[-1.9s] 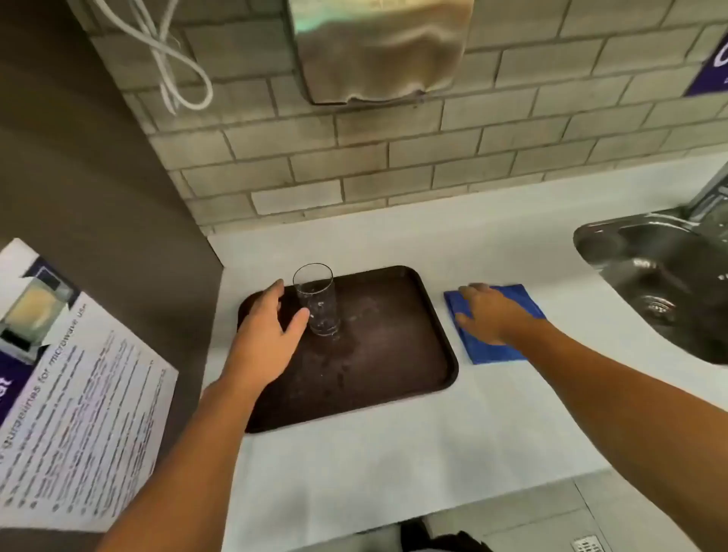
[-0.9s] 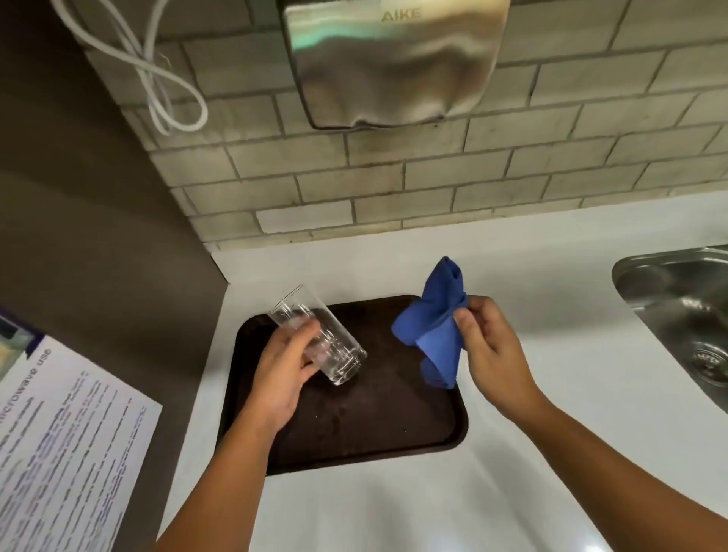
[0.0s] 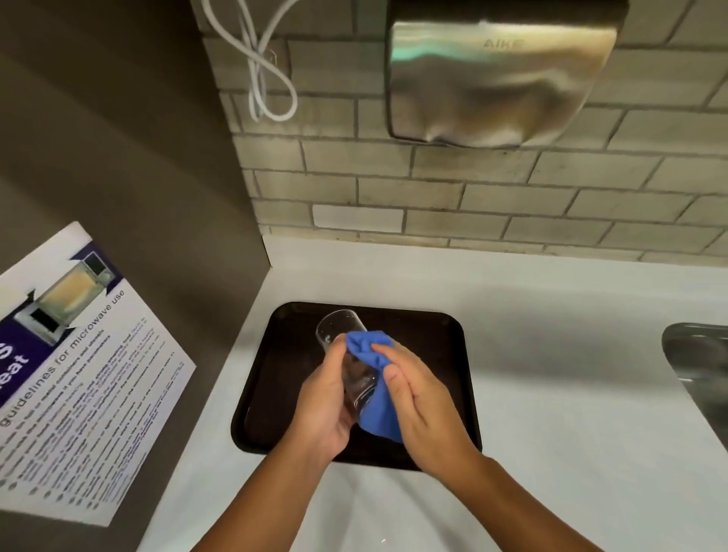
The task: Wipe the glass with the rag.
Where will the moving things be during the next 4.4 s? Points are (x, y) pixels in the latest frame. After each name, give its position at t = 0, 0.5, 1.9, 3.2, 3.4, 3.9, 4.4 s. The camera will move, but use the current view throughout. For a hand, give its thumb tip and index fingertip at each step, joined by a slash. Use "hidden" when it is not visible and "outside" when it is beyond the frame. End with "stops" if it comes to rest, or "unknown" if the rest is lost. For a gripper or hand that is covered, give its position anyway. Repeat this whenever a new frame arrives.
clear drinking glass: (349, 360) (352, 376) (362, 362) (361, 347) (365, 344) (355, 335) (360, 328)
blue rag: (377, 385) (379, 372) (392, 373) (383, 350) (396, 352) (380, 349) (396, 363)
left hand: (352, 338)/(375, 352) (359, 334)/(395, 345) (366, 339)/(373, 345) (358, 300)/(389, 321) (375, 305)/(390, 327) (359, 296)/(383, 318) (368, 294)/(379, 313)
right hand: (390, 367)/(368, 340) (387, 386)/(373, 347) (399, 336)/(379, 322) (397, 341)/(379, 313) (405, 341)/(389, 316) (394, 352)/(379, 316) (406, 348)/(390, 320)

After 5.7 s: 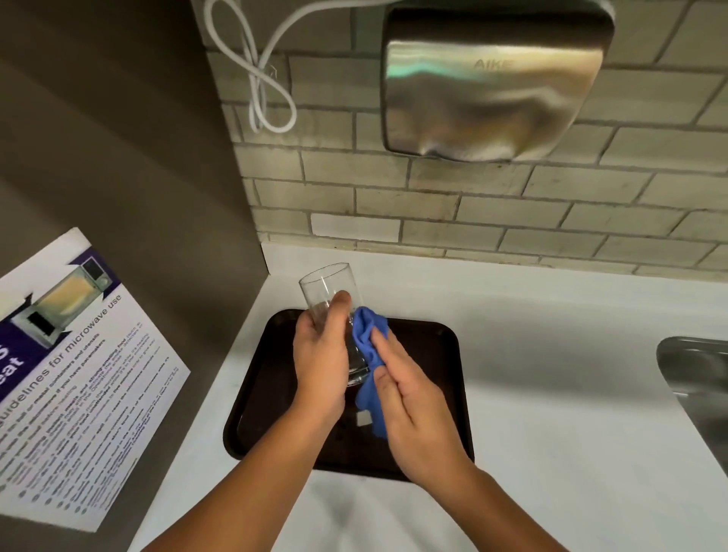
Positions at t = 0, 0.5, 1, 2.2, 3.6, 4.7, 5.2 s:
clear drinking glass: (338, 324) (364, 340) (363, 349) (370, 350) (359, 344) stops
blue rag: (370, 364) (398, 365) (382, 352) (397, 358) (375, 355) (387, 363) (394, 361)
left hand: (346, 298)/(346, 308) (344, 306)/(374, 321) (370, 316)/(389, 327) (372, 325)/(381, 330) (357, 310)/(388, 335) (354, 298)/(372, 317) (362, 300)/(366, 314)
right hand: (383, 365)/(377, 322) (406, 348)/(378, 323) (396, 352)/(383, 317) (412, 333)/(398, 311) (397, 383)/(370, 357) (395, 341)/(386, 320) (396, 335)/(394, 311)

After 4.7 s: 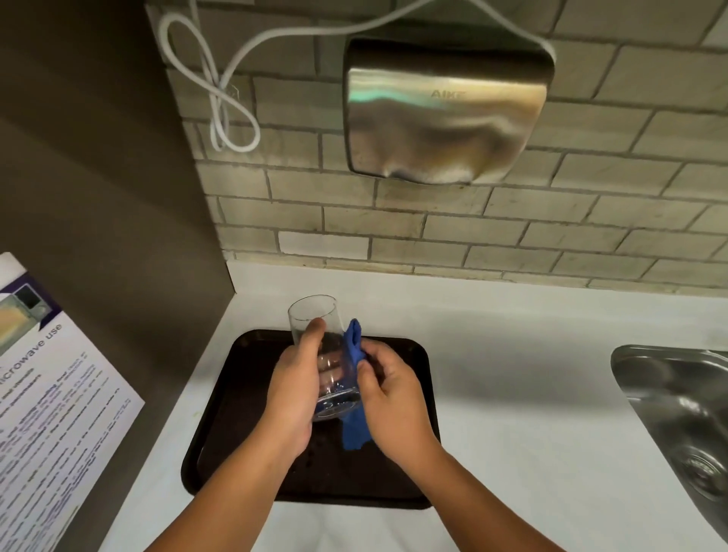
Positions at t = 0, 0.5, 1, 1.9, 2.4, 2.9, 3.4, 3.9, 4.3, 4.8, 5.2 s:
clear drinking glass: (325, 359) (328, 361) (332, 362) (343, 368) (350, 372) (325, 350) (329, 368) (331, 363) (334, 367) (325, 368) (329, 360)
blue rag: (355, 385) (361, 383) (366, 406) (367, 406) (377, 391) (362, 382) (339, 367) (364, 383) (357, 354) (347, 360) (360, 372)
left hand: (320, 319)/(339, 338) (328, 321)/(332, 335) (316, 325)/(331, 342) (359, 348)/(355, 350) (352, 353)/(353, 331) (305, 321)/(339, 329) (315, 335)/(350, 349) (317, 327)/(343, 337) (319, 337)/(355, 348) (314, 335)/(349, 344) (315, 325)/(349, 334)
right hand: (363, 362)/(353, 340) (363, 356)/(361, 332) (371, 366)/(361, 349) (378, 357)/(362, 346) (380, 355)/(360, 338) (375, 364)/(352, 332) (362, 375)/(331, 348) (374, 348)/(358, 328) (354, 356)/(349, 315) (346, 359)/(333, 322) (372, 380)/(353, 327)

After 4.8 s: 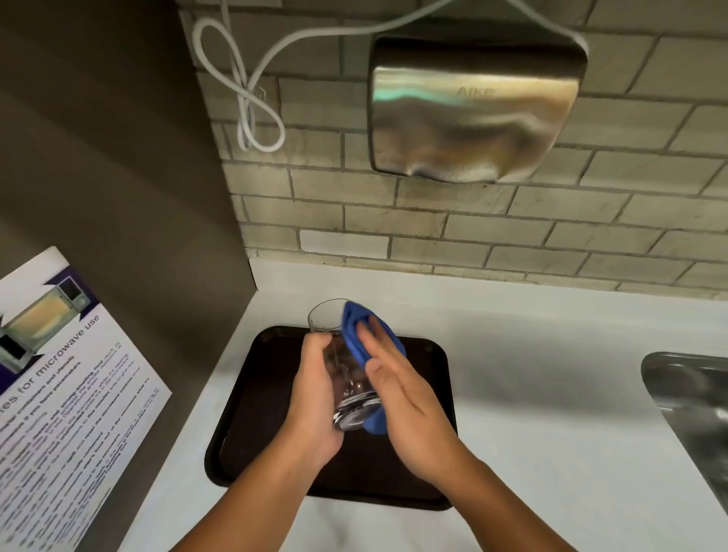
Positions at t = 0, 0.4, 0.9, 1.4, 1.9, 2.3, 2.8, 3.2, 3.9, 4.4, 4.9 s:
clear drinking glass: (346, 365) (350, 357) (363, 370) (351, 364) (364, 356) (366, 354) (362, 353) (369, 364) (361, 355) (366, 328) (342, 336)
blue rag: (369, 357) (380, 370) (383, 384) (373, 357) (387, 368) (380, 373) (383, 364) (388, 364) (386, 366) (375, 413) (373, 357)
left hand: (335, 332)/(370, 342) (337, 322)/(370, 332) (374, 329)/(379, 340) (339, 326)/(364, 339) (384, 324)/(351, 331) (352, 316)/(349, 329) (361, 314)/(357, 330) (377, 339)/(366, 337) (380, 324)/(381, 324) (393, 338)/(366, 295) (334, 307)/(369, 315)
right hand: (367, 357)/(355, 320) (392, 379)/(374, 325) (387, 364)/(378, 323) (377, 354)/(372, 319) (389, 340)/(375, 313) (388, 339)/(386, 308) (384, 343)/(381, 311) (395, 339)/(386, 313) (388, 323)/(370, 317) (385, 349)/(352, 349) (375, 351)/(375, 307)

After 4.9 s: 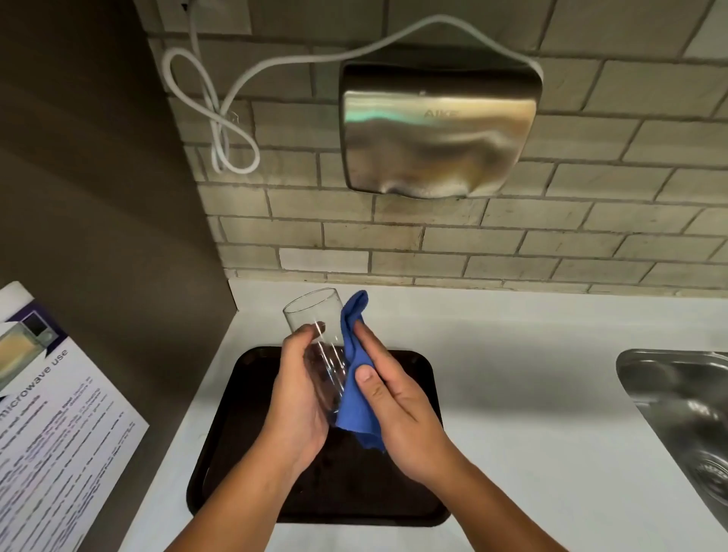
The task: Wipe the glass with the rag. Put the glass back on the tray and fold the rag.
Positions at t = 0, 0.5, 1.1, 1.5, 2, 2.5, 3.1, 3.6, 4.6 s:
clear drinking glass: (325, 355) (356, 383) (347, 387) (325, 365) (307, 388) (302, 394) stops
blue rag: (357, 374) (374, 367) (365, 402) (368, 418) (393, 430) (409, 441) (426, 441) (458, 445) (508, 461)
left hand: (316, 327)/(351, 332) (353, 340)/(360, 342) (367, 345)/(353, 347) (329, 341)/(323, 332) (321, 397)/(296, 365) (329, 394)/(300, 367) (407, 390)/(416, 390) (439, 393)/(451, 394) (474, 460)/(467, 435)
right hand: (359, 369)/(357, 324) (380, 331)/(358, 322) (373, 346)/(350, 345) (368, 374)/(350, 378) (407, 412)/(386, 398) (418, 433)/(400, 405) (438, 419)/(413, 403) (491, 437)/(490, 443) (551, 447)/(551, 440)

